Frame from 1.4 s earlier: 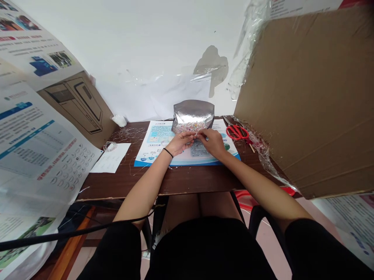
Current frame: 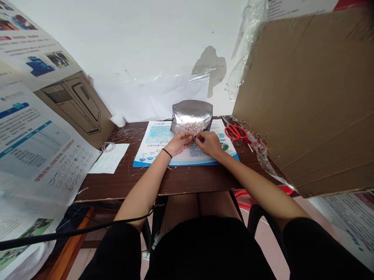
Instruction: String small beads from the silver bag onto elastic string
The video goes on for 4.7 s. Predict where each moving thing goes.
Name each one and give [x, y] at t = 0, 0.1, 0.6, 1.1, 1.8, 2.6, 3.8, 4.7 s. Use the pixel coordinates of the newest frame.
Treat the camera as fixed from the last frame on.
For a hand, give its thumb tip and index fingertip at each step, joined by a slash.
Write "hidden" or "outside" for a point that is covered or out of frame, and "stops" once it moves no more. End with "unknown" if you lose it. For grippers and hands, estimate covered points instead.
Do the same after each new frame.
left hand: [193, 138]/[192, 136] [192, 138]/[192, 135] [193, 138]/[192, 135] [193, 138]/[192, 136] [193, 138]/[192, 135] [194, 139]/[193, 136] [193, 133]/[192, 137] [186, 149]/[183, 154]

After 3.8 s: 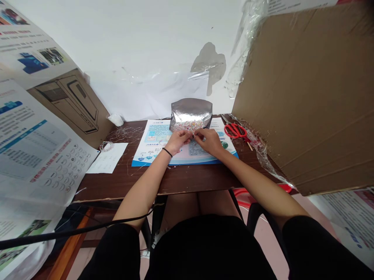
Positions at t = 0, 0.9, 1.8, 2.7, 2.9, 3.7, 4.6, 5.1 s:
left hand: [193, 131]/[191, 136] [185, 148]/[182, 153] [193, 131]/[192, 135] [190, 136]/[193, 135] [194, 141]/[197, 137] [184, 131]/[187, 130] [192, 134]/[192, 132] [193, 135]/[193, 133]

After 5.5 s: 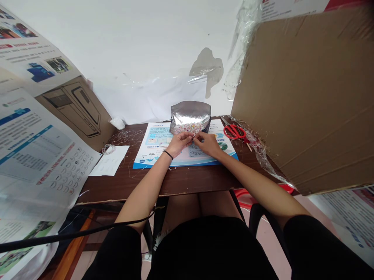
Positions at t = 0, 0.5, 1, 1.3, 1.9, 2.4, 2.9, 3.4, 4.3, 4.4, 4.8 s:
clear elastic string with beads: [193, 138] [193, 137] [193, 137] [193, 138] [193, 138] [192, 138] [185, 136] [171, 141] [192, 133] [193, 134] [196, 134]
left hand: [193, 138]/[193, 136] [193, 137]/[193, 135] [193, 137]/[193, 135] [193, 138]/[193, 136] [194, 137]/[193, 136] [194, 135]/[193, 139] [172, 122]/[174, 128] [145, 126]/[148, 126] [189, 128]/[189, 132] [193, 132]/[193, 135] [186, 134]/[189, 134]
right hand: [195, 139]/[196, 142] [196, 139]/[196, 142] [196, 139]/[197, 142] [195, 139]/[196, 142] [194, 138]/[194, 139] [194, 138]/[192, 138] [196, 141]/[194, 141] [197, 146]/[195, 148] [195, 132]/[194, 125] [194, 135]/[192, 129] [200, 131]/[198, 133]

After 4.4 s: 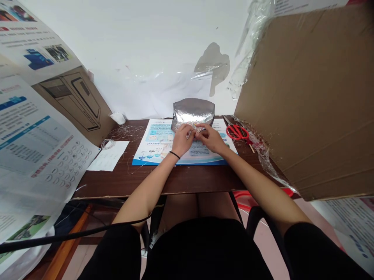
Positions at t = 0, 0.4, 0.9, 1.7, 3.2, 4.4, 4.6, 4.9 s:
left hand: [195, 130]/[195, 134] [188, 132]/[191, 132] [189, 136]/[191, 138] [191, 129]/[193, 131] [195, 133]/[195, 134] stops
right hand: [196, 133]/[195, 127] [202, 130]/[200, 132] [200, 135]/[200, 136] [200, 133]/[199, 135] [197, 135]/[197, 139] [195, 137]/[195, 135] stops

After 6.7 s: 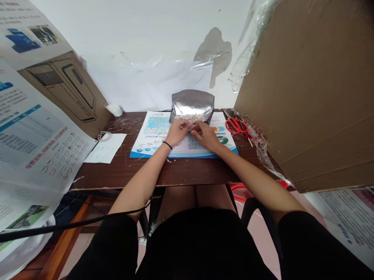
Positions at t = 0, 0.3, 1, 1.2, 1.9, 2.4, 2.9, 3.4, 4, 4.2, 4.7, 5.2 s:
right hand: [192, 131]/[191, 126] [192, 134]/[191, 126] [199, 127]/[196, 128] [198, 127]/[197, 129] [197, 129]/[194, 130] [200, 124]/[195, 120] [198, 126]/[196, 128] [198, 126]/[196, 129] stops

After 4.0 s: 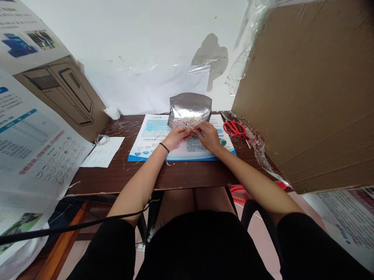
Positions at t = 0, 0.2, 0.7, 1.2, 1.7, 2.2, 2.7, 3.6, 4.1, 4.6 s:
clear elastic string with beads: [192, 131] [191, 130] [191, 131] [191, 132] [191, 132] [191, 132] [191, 132] [185, 131] [177, 131] [170, 131]
left hand: [191, 130]/[192, 132] [191, 130]/[192, 132] [192, 130]/[192, 133] [192, 130]/[192, 133] [192, 130]/[192, 135] [193, 129]/[192, 134] [194, 130]/[192, 135] [177, 119]/[176, 123] [157, 119]/[159, 120] [141, 120]/[142, 119]
right hand: [195, 129]/[194, 131] [194, 129]/[194, 132] [194, 130]/[193, 132] [194, 131]/[192, 133] [193, 133]/[190, 131] [193, 132]/[193, 133] [193, 133]/[192, 133] [193, 133]/[193, 133] [198, 134]/[197, 134] [199, 136]/[197, 136]

